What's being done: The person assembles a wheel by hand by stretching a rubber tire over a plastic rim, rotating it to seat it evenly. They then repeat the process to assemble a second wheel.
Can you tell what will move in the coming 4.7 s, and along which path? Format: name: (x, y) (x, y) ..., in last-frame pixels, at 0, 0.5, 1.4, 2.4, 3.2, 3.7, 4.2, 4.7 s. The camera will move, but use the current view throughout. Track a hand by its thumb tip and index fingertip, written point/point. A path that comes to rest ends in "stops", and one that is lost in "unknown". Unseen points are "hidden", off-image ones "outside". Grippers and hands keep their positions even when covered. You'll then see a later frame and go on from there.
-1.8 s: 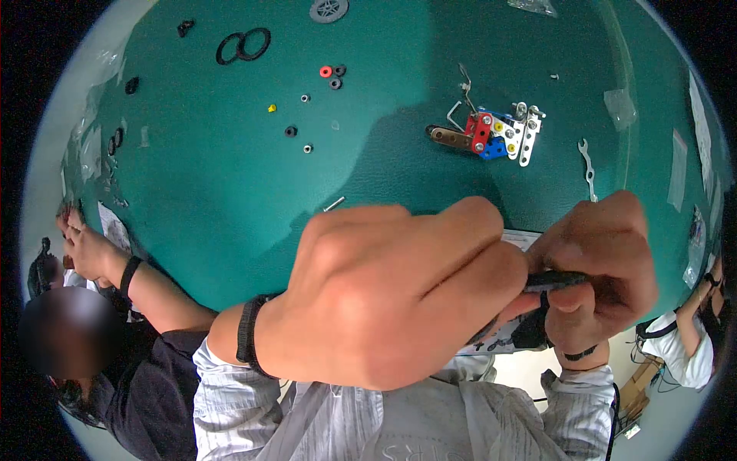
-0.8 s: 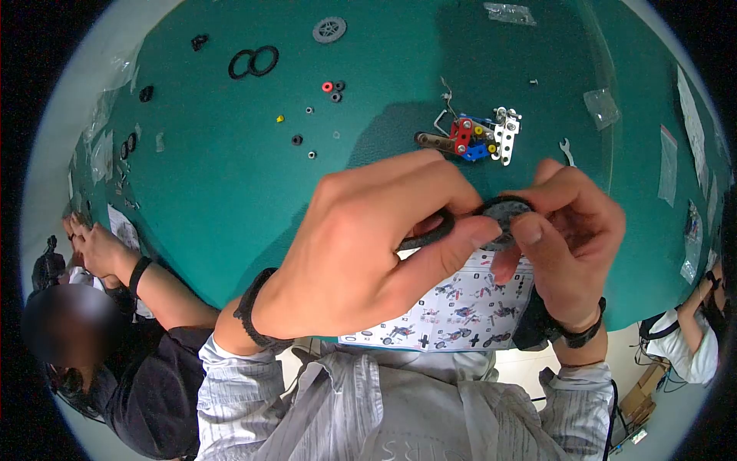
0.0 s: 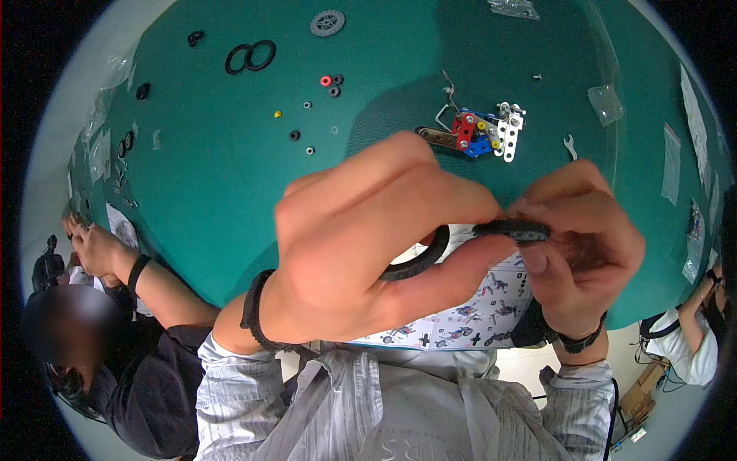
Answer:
gray spoked plastic wheel rim: (515, 235) (520, 258) (515, 204) (507, 215) (514, 194) (525, 189) (529, 197) (515, 202)
black rubber tire ring: (512, 228) (520, 252) (517, 198) (504, 209) (512, 189) (524, 185) (528, 194) (514, 199)
black rubber tire ring: (415, 251) (451, 271) (439, 215) (446, 238) (425, 215) (475, 196) (483, 196) (500, 211)
left hand: (466, 243)/(469, 203) (492, 284)/(480, 245) (457, 219)/(457, 169) (461, 228)/(451, 211) (470, 237)/(433, 195) (481, 245)/(484, 147) (485, 251)/(479, 163) (482, 249)/(495, 169)
right hand: (521, 255)/(535, 220) (525, 296)/(538, 239) (539, 199)/(540, 197) (507, 232)/(503, 193) (521, 193)/(513, 161) (529, 196)/(523, 156) (536, 208)/(529, 164) (523, 210)/(521, 167)

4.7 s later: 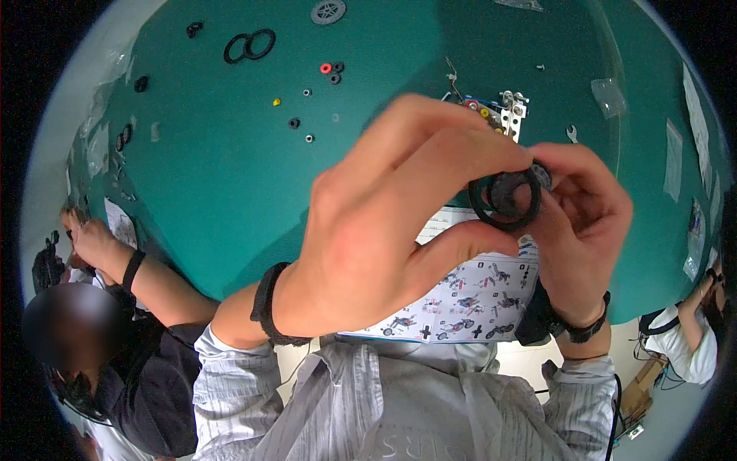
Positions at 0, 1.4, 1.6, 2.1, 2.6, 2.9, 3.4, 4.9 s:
gray spoked plastic wheel rim: (521, 188) (503, 199) (497, 197) (492, 190) (494, 184) (494, 185) (495, 190) (511, 208)
black rubber tire ring: (519, 184) (501, 196) (495, 195) (491, 188) (495, 182) (495, 182) (498, 188) (511, 207)
black rubber tire ring: (506, 196) (503, 203) (498, 200) (493, 194) (494, 189) (493, 188) (496, 193) (511, 211)
left hand: (487, 235)/(501, 152) (486, 242)/(503, 164) (480, 233)/(497, 162) (475, 230)/(497, 152) (475, 226)/(494, 142) (473, 228)/(492, 139) (470, 236)/(491, 140) (497, 297)/(493, 150)
right hand: (529, 196)/(526, 152) (505, 209)/(499, 167) (498, 208)/(490, 165) (495, 205)/(489, 157) (509, 208)/(490, 151) (516, 218)/(494, 148) (527, 220)/(490, 149) (552, 237)/(480, 156)

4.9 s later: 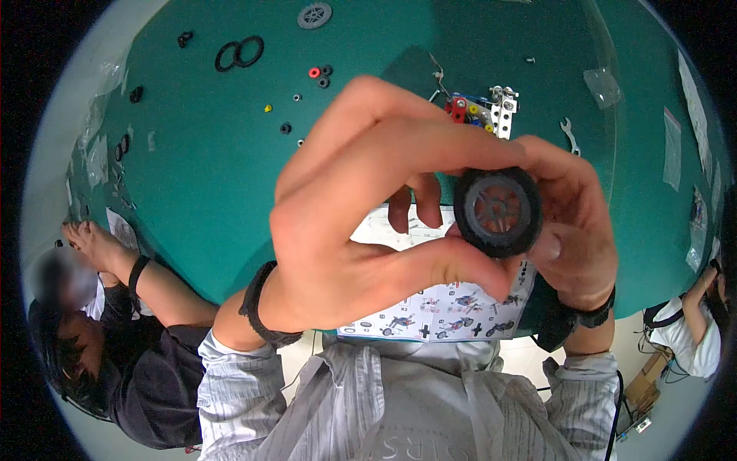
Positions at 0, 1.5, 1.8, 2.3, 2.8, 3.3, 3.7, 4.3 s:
gray spoked plastic wheel rim: (497, 210) (509, 239) (508, 236) (503, 231) (484, 190) hidden hidden hidden
black rubber tire ring: (497, 209) hidden hidden hidden (487, 182) (512, 195) (505, 193) (513, 188)
black rubber tire ring: (497, 213) (509, 241) (508, 238) (503, 232) (484, 189) (510, 204) (505, 203) (513, 198)
left hand: (485, 302)/(476, 150) (479, 320)/(492, 181) (477, 318)/(495, 178) (470, 299)/(491, 170) (458, 210)/(458, 150) (460, 207)/(464, 161) (469, 203)/(465, 162) (478, 217)/(466, 177)
right hand: (539, 241)/(468, 154) (542, 283)/(463, 141) (552, 278)/(463, 146) (537, 280)/(471, 149) (482, 222)/(481, 182) (509, 210)/(513, 161) (520, 222)/(529, 179) (536, 214)/(538, 181)

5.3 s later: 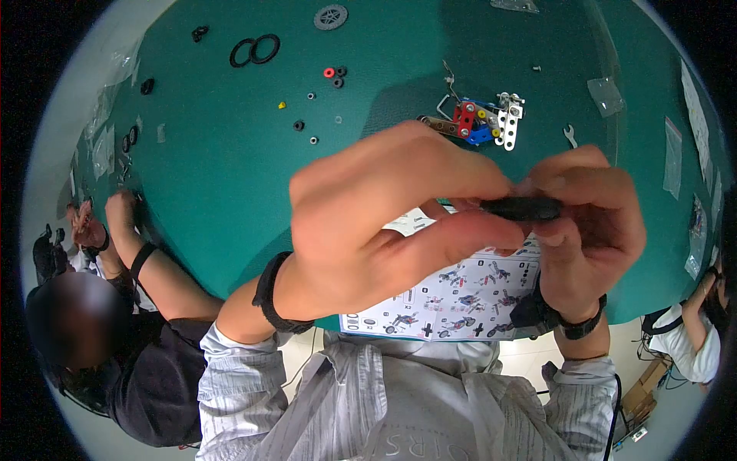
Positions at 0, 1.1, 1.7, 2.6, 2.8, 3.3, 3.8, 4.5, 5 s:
gray spoked plastic wheel rim: hidden hidden hidden (530, 220) (520, 201) (518, 185) (520, 186) (512, 184) (511, 186)
black rubber tire ring: (522, 204) (523, 197) (526, 235) (531, 212) (521, 191) hidden hidden hidden hidden
black rubber tire ring: (522, 212) (523, 206) (525, 242) (529, 221) (520, 199) (517, 183) (518, 187) (511, 185) (510, 187)
left hand: (501, 245)/(478, 181) (485, 217)/(484, 184) (497, 258)/(495, 218) (503, 226)/(493, 178) (487, 198)/(480, 158) (484, 228)/(504, 142) (479, 238)/(491, 143) (478, 229)/(462, 142) (487, 236)/(464, 142)
right hand: (546, 241)/(553, 181) (529, 221)/(535, 178) (534, 262)/(543, 213) (501, 267)/(554, 192) (522, 251)/(538, 171) (544, 179)/(527, 149) (566, 163)/(506, 144) (560, 187)/(493, 136) (540, 204)/(498, 134)

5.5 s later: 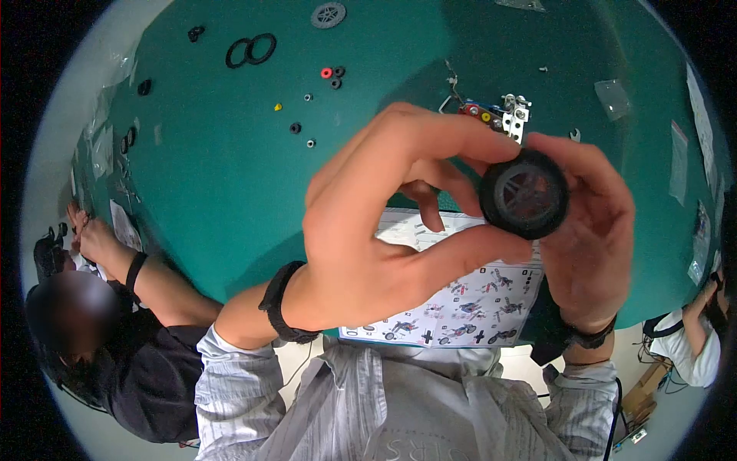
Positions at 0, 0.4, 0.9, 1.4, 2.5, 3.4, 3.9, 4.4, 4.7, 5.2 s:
gray spoked plastic wheel rim: (525, 195) (532, 205) (537, 230) (548, 234) (568, 252) (547, 286) (555, 313) (543, 321) (543, 330) (536, 324)
black rubber tire ring: hidden (540, 200) (550, 222) (555, 227) (568, 233) (551, 270) (559, 285) (543, 283) (546, 294) (533, 293)
black rubber tire ring: (524, 195) (522, 212) (525, 234) (534, 244) (550, 276) (549, 313) (537, 321) (536, 327) (538, 337) (532, 332)
left hand: (503, 240)/(485, 147) (475, 243)/(488, 159) (501, 279)/(505, 179) (497, 276)/(506, 191) (521, 334)/(514, 273) (509, 324)/(509, 315) (519, 300)/(505, 324) (509, 314)/(505, 332) (513, 331)/(499, 354) (507, 320)/(480, 330)
right hand: (562, 229)/(527, 136) (539, 247)/(572, 187) (538, 267)/(575, 225) (541, 277)/(580, 225) (571, 283)/(598, 257) (552, 330)/(580, 285) (538, 350)/(587, 320) (538, 345)/(576, 322) (541, 361)/(578, 328) (554, 353)/(569, 319)

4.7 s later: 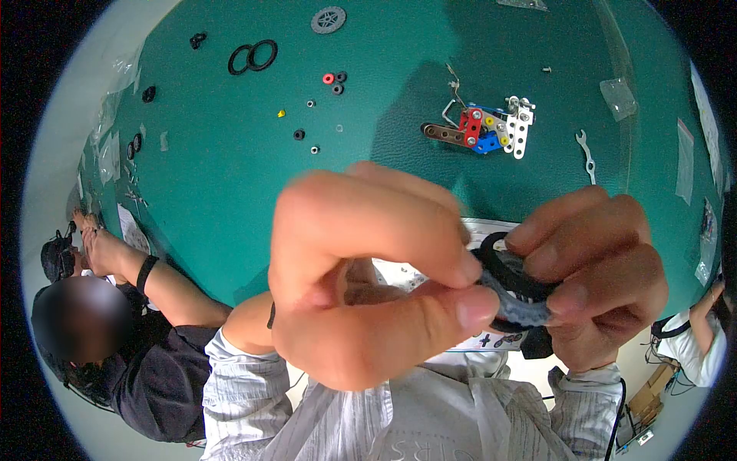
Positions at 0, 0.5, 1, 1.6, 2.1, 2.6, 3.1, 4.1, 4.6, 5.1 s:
gray spoked plastic wheel rim: (514, 301) (505, 295) (494, 307) (506, 303) (509, 297) (504, 281) (507, 277) (484, 167) (490, 150) (486, 152)
black rubber tire ring: (518, 265) (503, 265) (499, 268) (506, 246) (499, 239) (500, 228) (501, 220) (484, 178) (484, 180) (475, 185)
black rubber tire ring: (508, 309) (502, 304) (494, 316) (503, 313) (504, 307) (502, 291) (505, 284) (484, 162) (490, 148) (486, 150)
left hand: (481, 301)/(457, 319) (474, 291)/(441, 296) (469, 316)/(433, 316) (483, 277)/(448, 281) (490, 280)/(443, 271) (487, 302)/(452, 262) (484, 273)/(460, 247) (466, 189)/(458, 145) (456, 161)/(450, 143) (444, 154)/(435, 133)
right hand: (516, 338)/(557, 302) (529, 327)/(546, 293) (498, 356)/(537, 306) (479, 345)/(539, 309) (462, 321)/(538, 288) (473, 326)/(529, 278) (497, 300)/(537, 259) (504, 177)/(517, 148) (504, 170)/(505, 141) (498, 166)/(503, 149)

